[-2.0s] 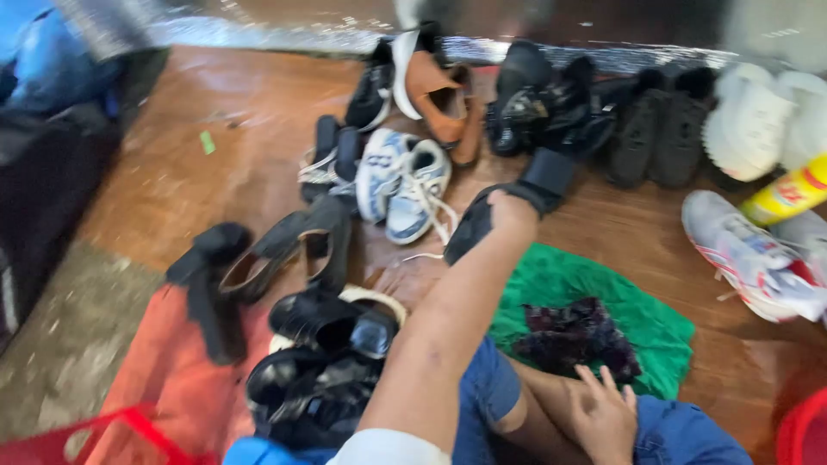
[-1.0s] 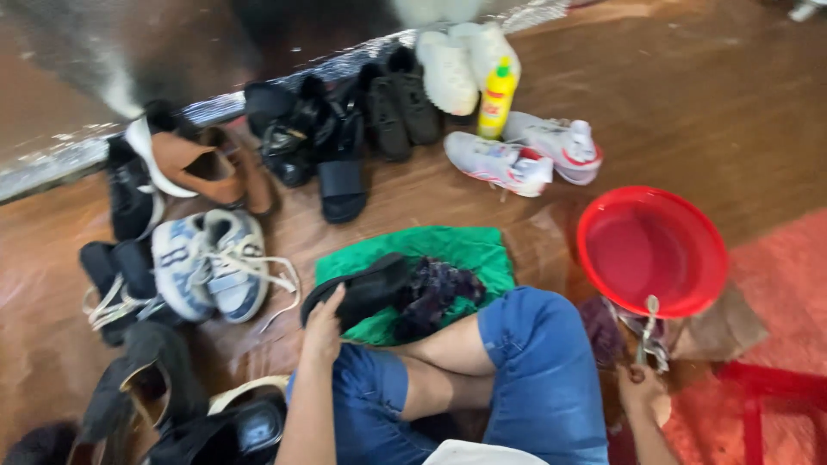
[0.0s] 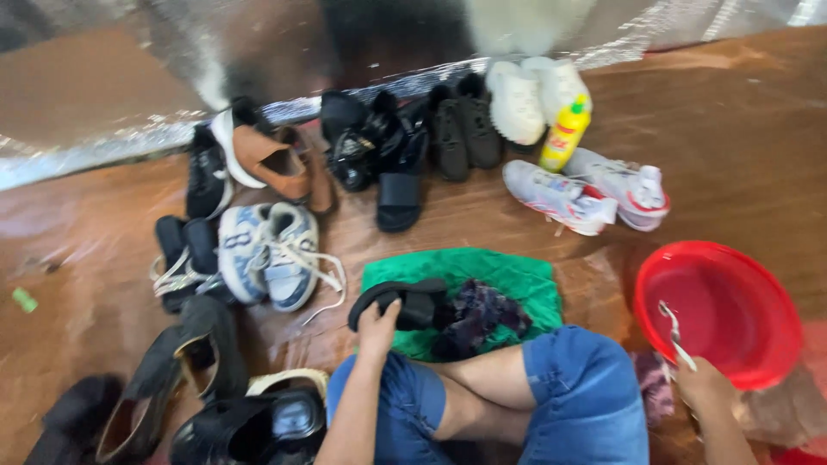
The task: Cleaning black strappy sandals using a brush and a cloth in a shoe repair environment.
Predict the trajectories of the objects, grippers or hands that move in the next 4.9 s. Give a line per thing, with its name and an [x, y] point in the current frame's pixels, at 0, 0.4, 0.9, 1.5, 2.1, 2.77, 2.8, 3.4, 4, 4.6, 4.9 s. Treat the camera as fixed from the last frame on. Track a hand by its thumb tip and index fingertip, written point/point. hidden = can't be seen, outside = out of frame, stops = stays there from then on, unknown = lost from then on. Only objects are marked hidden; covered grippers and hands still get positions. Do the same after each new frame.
toothbrush: [676, 337] [688, 330] [658, 291] [686, 327] [436, 290] [451, 290] [439, 292] [415, 294] [448, 286] [458, 286] [439, 286]
left hand: [397, 300]/[396, 302] [403, 304]/[396, 297] [408, 310]/[404, 307] [405, 303]/[397, 300] [402, 307]/[396, 307] [399, 308]/[394, 306] [399, 307]/[394, 305] [405, 309]/[398, 306] [403, 308]/[397, 308] [398, 302]/[393, 300] [382, 289]/[385, 289]
right hand: [683, 357]/[684, 365] [689, 355]/[694, 353] [661, 318]/[660, 327] [674, 347]/[681, 354] [448, 318]/[440, 296] [458, 318]/[452, 300] [451, 322]/[445, 303] [437, 329]/[426, 309] [458, 319]/[449, 302] [464, 315]/[458, 299] [453, 329]/[444, 303]

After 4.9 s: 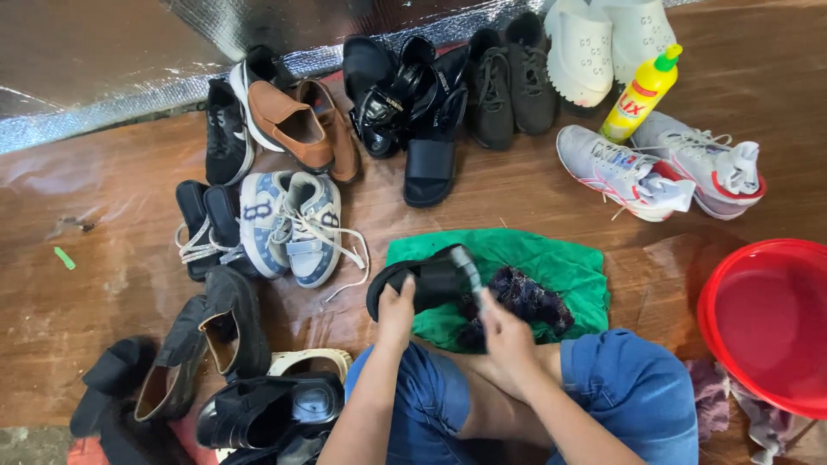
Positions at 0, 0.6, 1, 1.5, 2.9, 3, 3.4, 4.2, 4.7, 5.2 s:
toothbrush: [472, 274] [455, 294] [454, 304] [450, 305] [462, 296] [457, 304] [451, 329] [468, 281] [447, 295] [452, 289]
left hand: [408, 276]/[411, 274] [419, 277]/[421, 285] [411, 278]/[418, 286] [413, 277]/[419, 285] [413, 275]/[416, 284] [409, 274]/[416, 284] [408, 273]/[411, 282] [366, 266]/[409, 295] [366, 274]/[404, 297] [389, 275]/[410, 293]
right hand: [484, 322]/[477, 293] [484, 327]/[474, 305] [478, 339]/[469, 318] [474, 335]/[463, 311] [486, 335]/[475, 313] [484, 337]/[472, 315] [477, 354]/[464, 330] [480, 320]/[477, 295] [466, 328]/[458, 309] [468, 325]/[461, 304]

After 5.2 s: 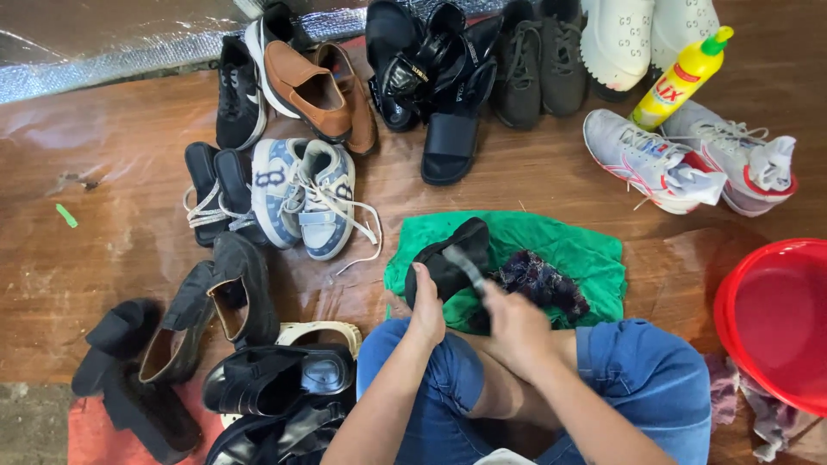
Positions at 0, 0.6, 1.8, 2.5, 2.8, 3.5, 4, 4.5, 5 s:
toothbrush: [470, 270] [474, 282] [478, 260] [461, 281] [488, 264] [481, 261] [486, 267] [764, 291] [778, 357]
left hand: [411, 252]/[427, 271] [431, 263]/[427, 263] [385, 244]/[418, 268] [397, 235]/[422, 261] [405, 232]/[420, 264] [394, 246]/[419, 271] [382, 248]/[418, 278] [453, 284]/[425, 265] [429, 285]/[429, 266]
right hand: [485, 307]/[478, 286] [499, 313]/[493, 295] [487, 292]/[483, 275] [483, 302]/[479, 288] [495, 298]/[497, 284] [486, 296]/[491, 287] [489, 299]/[497, 299] [749, 324]/[754, 319] [788, 390]/[789, 375]

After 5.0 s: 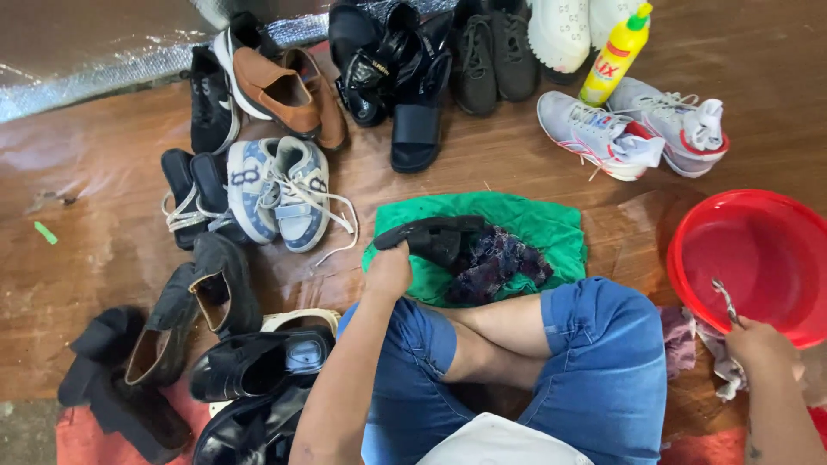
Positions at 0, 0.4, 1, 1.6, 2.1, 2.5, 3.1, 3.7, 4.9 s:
black strappy sandal: [429, 240] [431, 234] [440, 257] [425, 251] [444, 239] stops
toothbrush: [728, 302] [730, 305] [725, 332] [709, 314] [624, 229] [446, 258] [449, 235] [429, 257] [468, 240]
left hand: [403, 263]/[403, 246] [416, 256]/[405, 240] [405, 240]/[404, 251] [414, 265]/[389, 252] [412, 242]/[407, 255] [388, 229]/[399, 256] [386, 227]/[390, 258] [388, 229]/[399, 253] [365, 228]/[393, 262]
right hand: [738, 329]/[739, 318] [723, 339]/[724, 331] [708, 360]/[709, 358] [696, 344]/[701, 332] [613, 271]/[622, 254] [470, 278]/[464, 267] [456, 275]/[451, 247] [458, 275]/[445, 252] [473, 276]/[474, 250]

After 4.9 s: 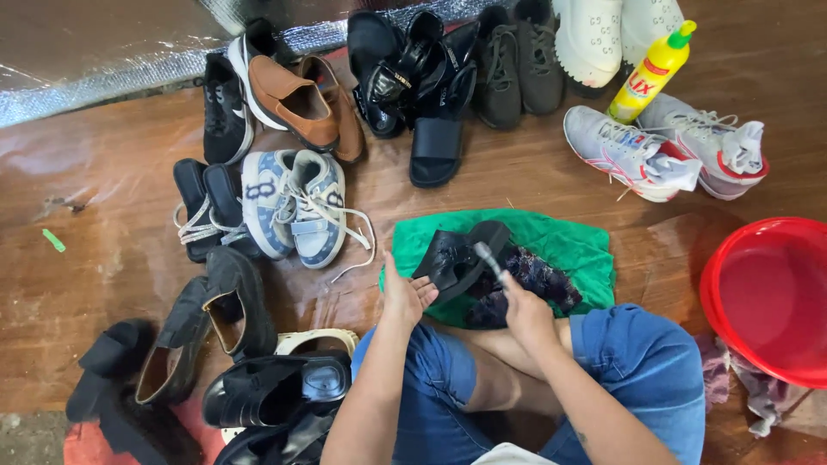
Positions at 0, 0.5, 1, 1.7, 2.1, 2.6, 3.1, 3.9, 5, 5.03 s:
black strappy sandal: [460, 260] [461, 260] [459, 259] [462, 255] [451, 243] [453, 248] [456, 261] [463, 272] stops
toothbrush: [492, 264] [502, 267] [476, 297] [509, 264] [490, 276] [491, 282] [496, 262] [457, 285] [453, 288] [459, 279]
left hand: [385, 250]/[411, 281] [389, 250]/[414, 280] [390, 248]/[408, 277] [390, 249]/[413, 276] [451, 298]/[440, 265] [401, 248]/[388, 249] [417, 272]/[408, 250] [427, 294]/[423, 279] [436, 292]/[431, 273] [436, 291]/[431, 272]
right hand: [498, 302]/[499, 274] [517, 301]/[509, 278] [499, 332]/[492, 297] [520, 300]/[511, 279] [509, 304]/[504, 286] [511, 309]/[505, 291] [508, 308]/[504, 278] [488, 318]/[476, 289] [487, 321]/[473, 293] [489, 316]/[476, 287]

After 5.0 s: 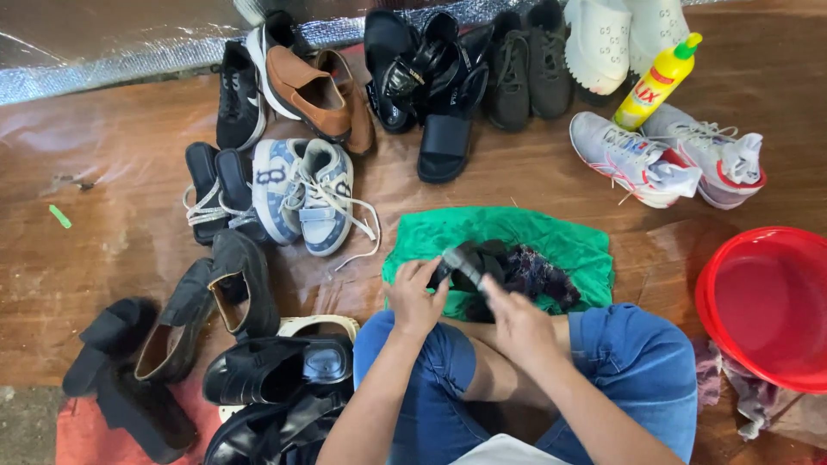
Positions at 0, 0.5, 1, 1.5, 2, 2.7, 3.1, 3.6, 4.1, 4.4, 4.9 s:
black strappy sandal: [468, 269] [462, 272] [461, 259] [458, 232] [457, 243] [441, 250] [451, 249] [454, 253] [443, 259] [434, 255] [420, 252]
toothbrush: [468, 270] [569, 258] [758, 345] [759, 348] [752, 335] [776, 296] [467, 288] [497, 258] [467, 277] [456, 280] [469, 253]
left hand: [443, 281]/[440, 262] [425, 271]/[419, 249] [439, 245]/[423, 237] [449, 254]/[441, 224] [451, 279]/[440, 264] [441, 275]/[429, 265] [456, 283]/[445, 272] [460, 286]/[450, 274] [440, 294]/[428, 279] [419, 282]/[410, 270] [392, 275]/[385, 267]
right hand: [495, 307]/[484, 279] [581, 309]/[578, 296] [766, 373]/[768, 359] [749, 383]/[756, 363] [750, 373]/[761, 355] [741, 331]/[756, 317] [506, 317]/[494, 296] [519, 299]/[509, 280] [490, 305]/[486, 290] [479, 305]/[476, 289] [478, 285]/[475, 276]

